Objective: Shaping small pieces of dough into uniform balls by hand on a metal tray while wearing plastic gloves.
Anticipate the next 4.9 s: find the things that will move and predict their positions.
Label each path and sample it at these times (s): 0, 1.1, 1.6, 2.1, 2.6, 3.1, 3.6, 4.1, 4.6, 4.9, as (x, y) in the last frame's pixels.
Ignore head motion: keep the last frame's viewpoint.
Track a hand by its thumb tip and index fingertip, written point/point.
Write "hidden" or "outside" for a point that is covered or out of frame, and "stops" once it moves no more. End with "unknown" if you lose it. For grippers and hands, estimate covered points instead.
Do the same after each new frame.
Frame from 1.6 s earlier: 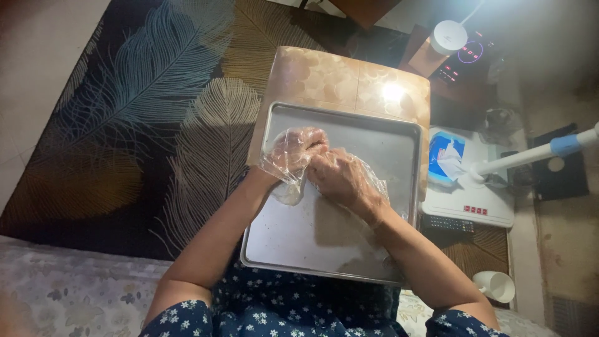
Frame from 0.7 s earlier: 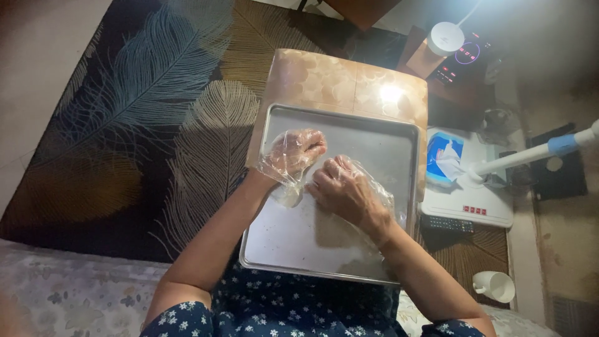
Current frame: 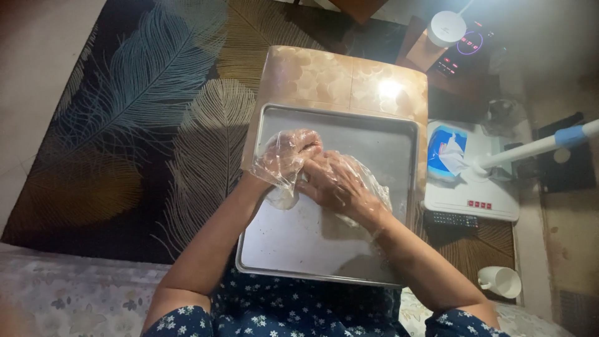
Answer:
right hand: (294, 184)/(307, 178) (294, 184)/(303, 176) (320, 173)/(319, 175) (304, 185)/(308, 185) (303, 177)/(317, 185) (306, 189)/(313, 187) (296, 178)/(308, 170) (307, 180)/(310, 175) (304, 187)/(309, 180) (306, 170)/(314, 171)

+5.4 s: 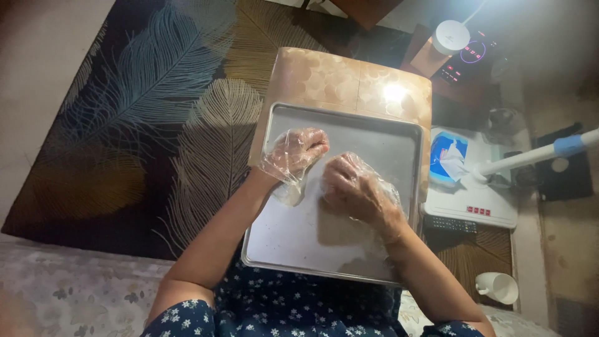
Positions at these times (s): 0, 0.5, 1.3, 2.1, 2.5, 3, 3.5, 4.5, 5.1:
right hand: (334, 182)/(332, 185) (342, 168)/(335, 173) (324, 156)/(335, 168) (317, 180)/(321, 177) (315, 175)/(321, 179) (315, 165)/(324, 168) (316, 170)/(328, 175) stops

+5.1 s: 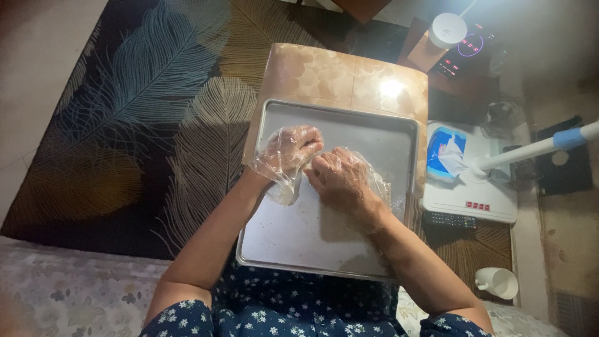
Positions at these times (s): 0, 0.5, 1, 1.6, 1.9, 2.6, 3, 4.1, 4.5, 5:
right hand: (309, 169)/(319, 175) (309, 170)/(319, 176) (309, 170)/(318, 174) (310, 170)/(319, 175) (310, 169)/(318, 173) (305, 174)/(316, 175) (309, 179)/(318, 167) (310, 176)/(324, 182) (309, 188)/(321, 176) (300, 167)/(306, 161)

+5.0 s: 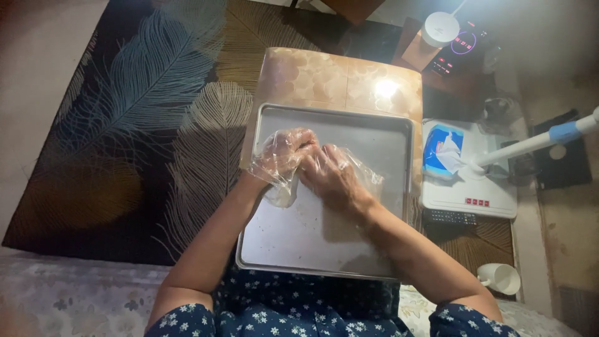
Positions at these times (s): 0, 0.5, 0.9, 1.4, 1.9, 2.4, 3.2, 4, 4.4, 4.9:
orange dough piece: (324, 175) (328, 171) (330, 168) (336, 178) hidden hidden (339, 165) (325, 169) stops
left hand: (315, 149)/(315, 149) (304, 151)/(314, 148) (332, 162)/(325, 148) (336, 189)/(339, 170) (333, 178)/(330, 176) (332, 179)/(343, 170) (341, 169)/(333, 159) (291, 135)/(293, 143) stops
right hand: (297, 170)/(304, 164) (295, 170)/(308, 167) (330, 150)/(330, 149) (336, 142)/(333, 149) (333, 138)/(335, 146) (335, 139)/(336, 137) (344, 144)/(336, 141) (296, 186)/(310, 177) (305, 165)/(314, 149) (295, 159)/(307, 155)

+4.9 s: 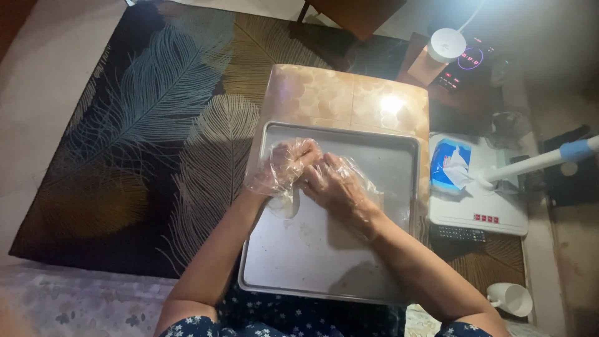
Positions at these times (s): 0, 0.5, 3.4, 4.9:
left hand: (296, 150)/(297, 158) (299, 155)/(300, 163) (313, 156)/(313, 165) (306, 150)/(307, 159)
right hand: (296, 184)/(308, 180) (318, 178)/(319, 176) (311, 207)/(319, 201) (310, 192)/(320, 182)

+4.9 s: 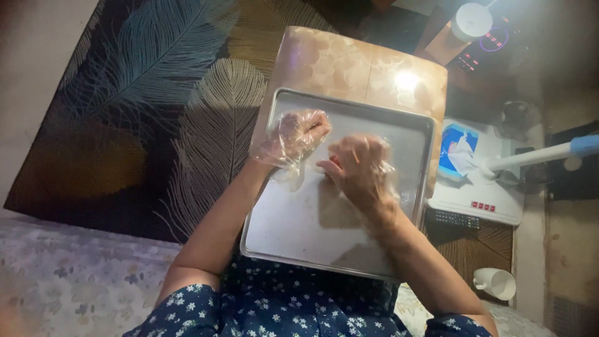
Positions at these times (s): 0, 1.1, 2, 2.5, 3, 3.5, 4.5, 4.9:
orange dough piece: (335, 162) (331, 159) hidden hidden hidden (336, 164) (325, 153) (321, 149)
left hand: (320, 118)/(320, 128) (330, 118)/(330, 126) (333, 126)/(331, 133) (326, 126)/(327, 134) (320, 129)/(320, 138) stops
right hand: (320, 163)/(332, 153) (315, 166)/(332, 156) (317, 158)/(327, 161) (306, 180)/(322, 163) (298, 156)/(311, 152) (336, 153)/(328, 162) (325, 157)/(336, 167) (318, 171)/(324, 156)

